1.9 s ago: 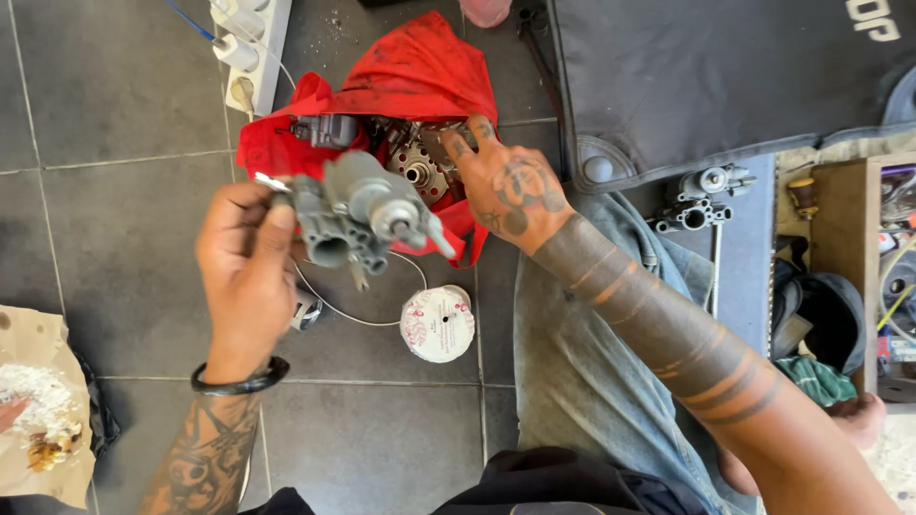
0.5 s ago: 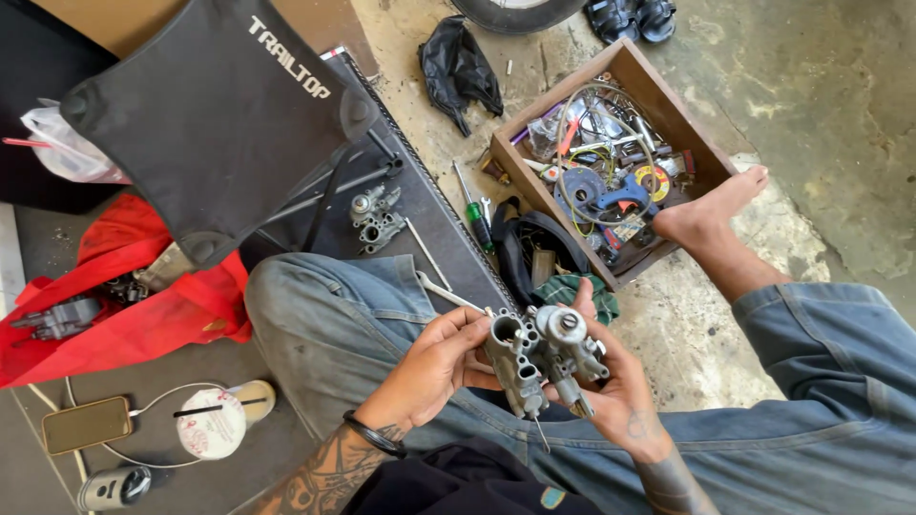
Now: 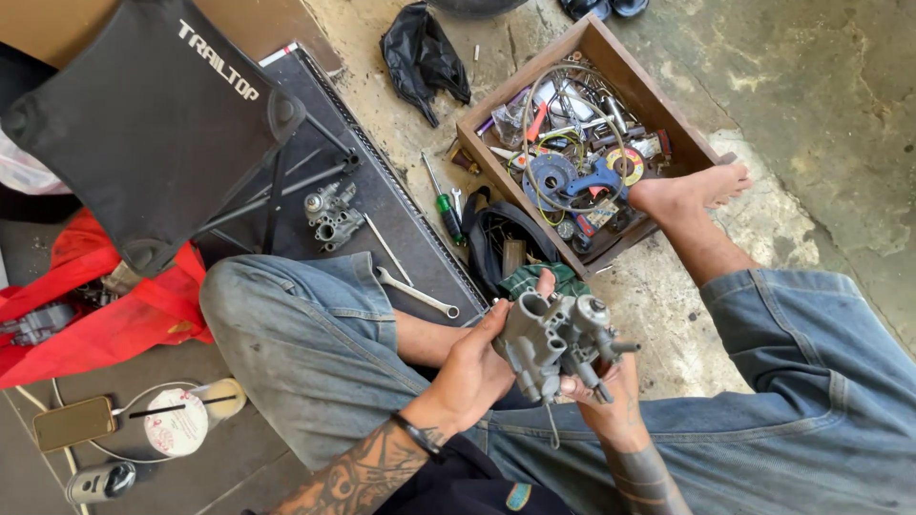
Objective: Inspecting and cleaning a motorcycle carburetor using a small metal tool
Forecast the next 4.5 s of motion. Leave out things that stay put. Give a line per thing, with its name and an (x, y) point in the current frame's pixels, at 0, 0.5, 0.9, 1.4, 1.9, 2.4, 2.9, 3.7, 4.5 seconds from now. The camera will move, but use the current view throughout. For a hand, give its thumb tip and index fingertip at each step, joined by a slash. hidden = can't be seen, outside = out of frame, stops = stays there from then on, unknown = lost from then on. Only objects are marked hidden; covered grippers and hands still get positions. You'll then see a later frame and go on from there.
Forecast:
grey metal carburetor: (561, 343) (552, 321) (514, 272) (462, 186) (408, 148) (385, 160) (385, 197) (421, 246) (419, 219)
small silver wrench: hidden hidden (593, 293) (643, 245) (442, 233) (423, 231) hidden hidden hidden
left hand: (504, 298)/(555, 275) (532, 252)/(579, 273) (500, 206)/(531, 221) (431, 128)/(472, 147) (356, 115)/(392, 103) (314, 120)/(356, 103) (275, 135)/(328, 121) (278, 157)/(336, 141) (310, 155)/(373, 136)
right hand: (559, 382)/(563, 329) (532, 352)/(573, 306) (534, 320)/(559, 250) (618, 241)/(589, 245) (399, 245)/(415, 238) (396, 232)/(412, 263) (424, 280)/(428, 300) (474, 325)/(470, 315) (453, 287)/(449, 304)

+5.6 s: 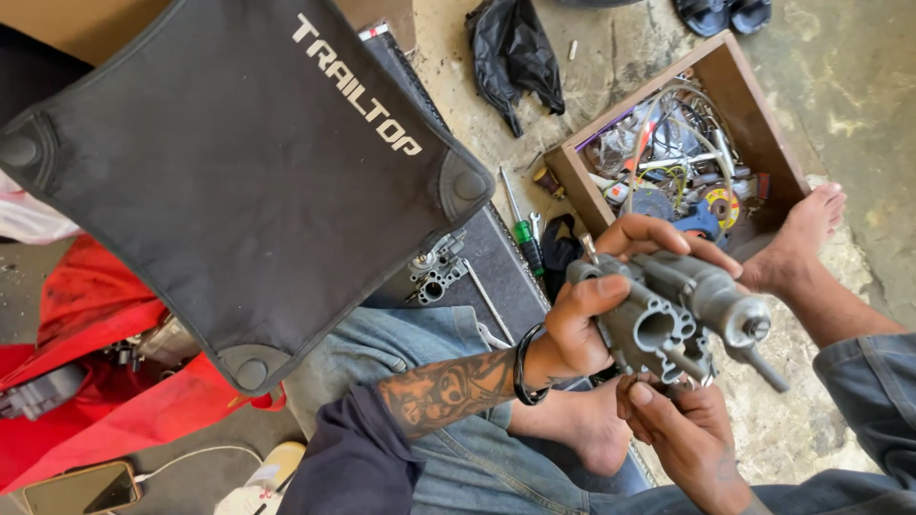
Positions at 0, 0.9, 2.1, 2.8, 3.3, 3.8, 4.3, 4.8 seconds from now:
grey metal carburetor: (673, 315) (665, 299) (650, 295) (637, 274) (648, 300) (631, 260) (628, 245) (624, 245)
left hand: (621, 284)/(677, 253) (620, 256)/(667, 245) (609, 248)/(660, 242) (581, 224)/(637, 220) (609, 250)/(660, 248) (595, 209)/(639, 217) (595, 194)/(638, 202) (578, 201)/(644, 198)
right hand: (635, 389)/(643, 421) (639, 376)/(634, 390) (619, 352)/(617, 369) (620, 360)/(618, 376) (620, 360)/(630, 376) (664, 320)/(622, 308) (582, 339)/(586, 344) (608, 348)/(575, 331)

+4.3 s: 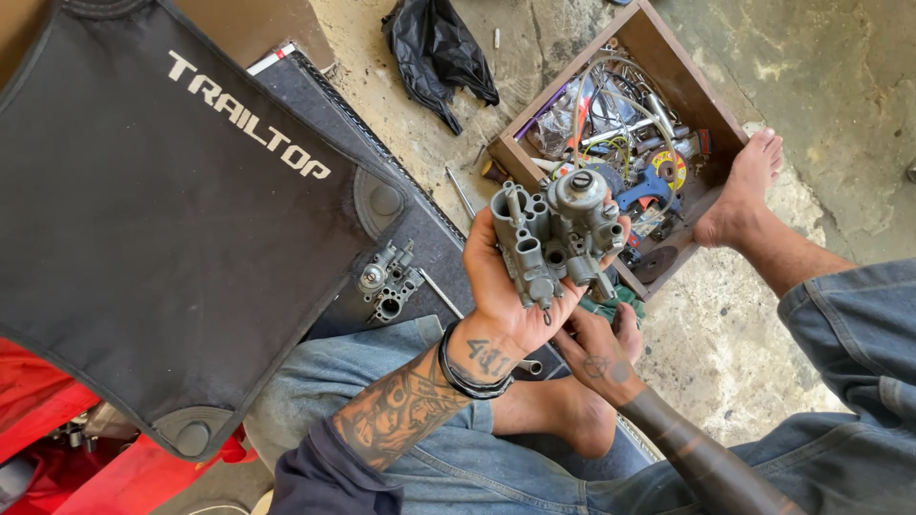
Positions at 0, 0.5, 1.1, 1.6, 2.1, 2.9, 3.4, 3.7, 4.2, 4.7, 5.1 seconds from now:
grey metal carburetor: (558, 236) (558, 236) (561, 242) (593, 275) (599, 304) (675, 315) (705, 362) (679, 334) (556, 202) (494, 188) (493, 195)
left hand: (516, 191)/(560, 191) (504, 199)/(566, 185) (502, 203)/(547, 198) (532, 216)/(599, 214) (558, 269)/(628, 260) (633, 316)/(653, 266) (691, 422)/(712, 319) (672, 389)/(684, 306) (543, 243)/(547, 156) (437, 228)/(513, 137) (450, 239)/(495, 127)
right hand: (550, 328)/(555, 332) (573, 334)/(541, 321) (556, 316)/(555, 306) (708, 300)/(699, 250) (682, 410)/(684, 319) (712, 356)/(715, 255) (714, 410)/(754, 267) (710, 379)/(729, 248) (528, 335)/(532, 313) (464, 333)/(474, 307) (444, 278)/(449, 265)

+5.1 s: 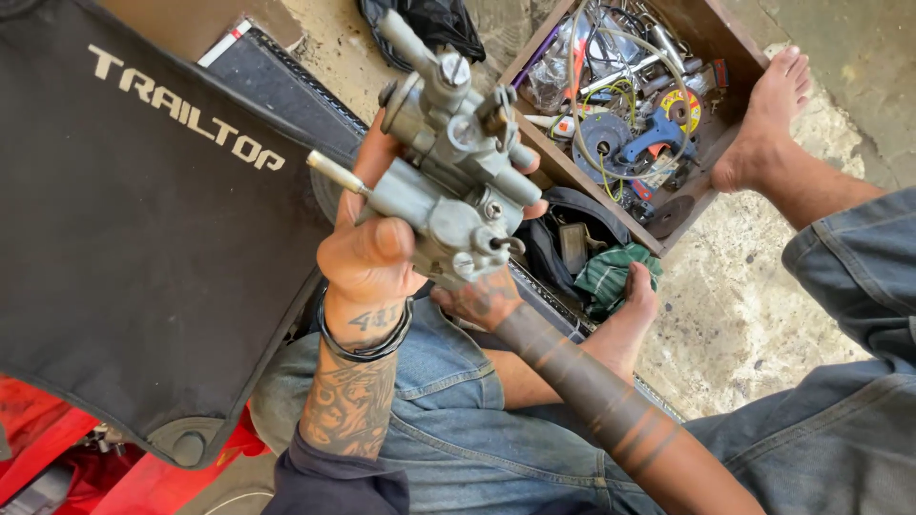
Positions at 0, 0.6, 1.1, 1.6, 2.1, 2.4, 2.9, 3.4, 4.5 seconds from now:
grey metal carburetor: (451, 172) (511, 167) (473, 266) (463, 271) (454, 264) (463, 265) outside outside (39, 508)
long thin metal rod tool: hidden hidden hidden (586, 195) (698, 267) (627, 278) (439, 319) (365, 380) outside
stubby yellow-brown screwdriver: hidden hidden (477, 154) (517, 164) (594, 190) (558, 214) (444, 260) (435, 280) (435, 280)
left hand: (402, 229)/(448, 89) (539, 216)/(500, 147) (495, 297)/(450, 250) (477, 290)/(437, 243) (470, 273)/(422, 230) (471, 277)/(434, 230) (417, 461)/(317, 434) outside (118, 495)/(55, 449)
right hand: (439, 256)/(445, 241) (487, 149)/(487, 146) (464, 172)/(491, 170) (515, 184)/(528, 178) (593, 213)/(604, 208) (563, 230)/(568, 226) (448, 274)/(461, 259) (452, 265)/(472, 253) (219, 442)/(183, 426)

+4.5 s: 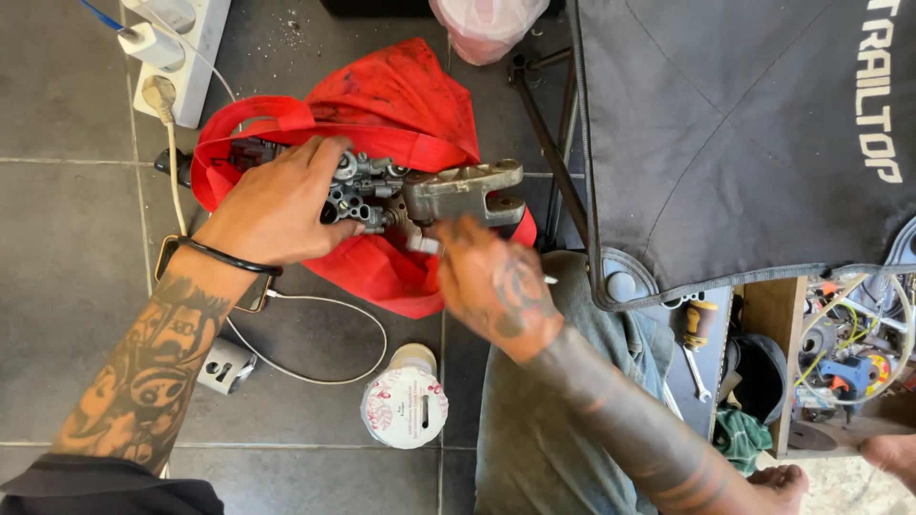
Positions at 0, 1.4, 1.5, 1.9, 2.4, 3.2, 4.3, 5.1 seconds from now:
grey metal carburetor: (361, 190) (367, 232) (367, 232) (367, 232) (367, 232) (367, 232) hidden hidden
long thin metal rod tool: (548, 280) outside outside outside outside outside outside outside
ribbed metal suspension link arm: (461, 195) outside outside outside outside outside outside outside
left hand: (348, 229)/(345, 147) (418, 311)/(429, 273) (676, 509)/(673, 404) outside outside outside outside outside
right hand: (448, 271)/(435, 231) outside outside outside outside outside outside outside

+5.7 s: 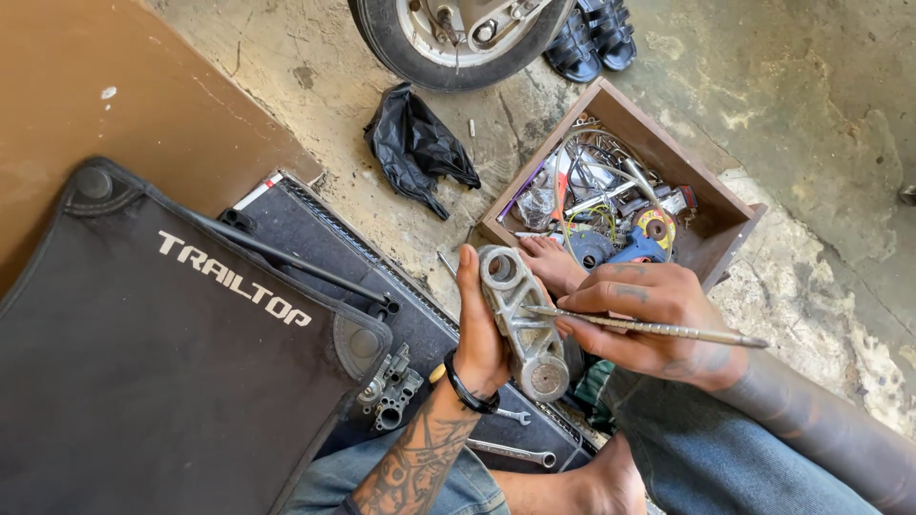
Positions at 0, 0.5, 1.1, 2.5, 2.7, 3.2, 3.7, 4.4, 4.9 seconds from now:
long thin metal rod tool: (644, 326) (634, 323) (656, 341) (638, 345) (633, 338) (628, 356) (625, 365) (641, 345) (638, 350)
ribbed metal suspension link arm: (521, 323) (520, 319) (535, 325) (516, 319) (515, 319) (513, 321) (513, 324) (505, 321) (502, 322)
left hand: (461, 250)/(532, 285) (467, 241)/(529, 269) (486, 228)/(549, 243) (461, 251)/(516, 283) (458, 252)/(512, 282) (454, 256)/(516, 290) (455, 257)/(517, 290) (444, 274)/(501, 268) (439, 276)/(492, 271)
right hand: (560, 328)/(558, 314) (549, 318)/(558, 318) (567, 327)/(581, 324) (545, 332)/(545, 318) (541, 331)/(541, 318) (543, 334)/(542, 320) (546, 335)/(542, 319) (548, 339)/(549, 332) (543, 336)/(547, 327)

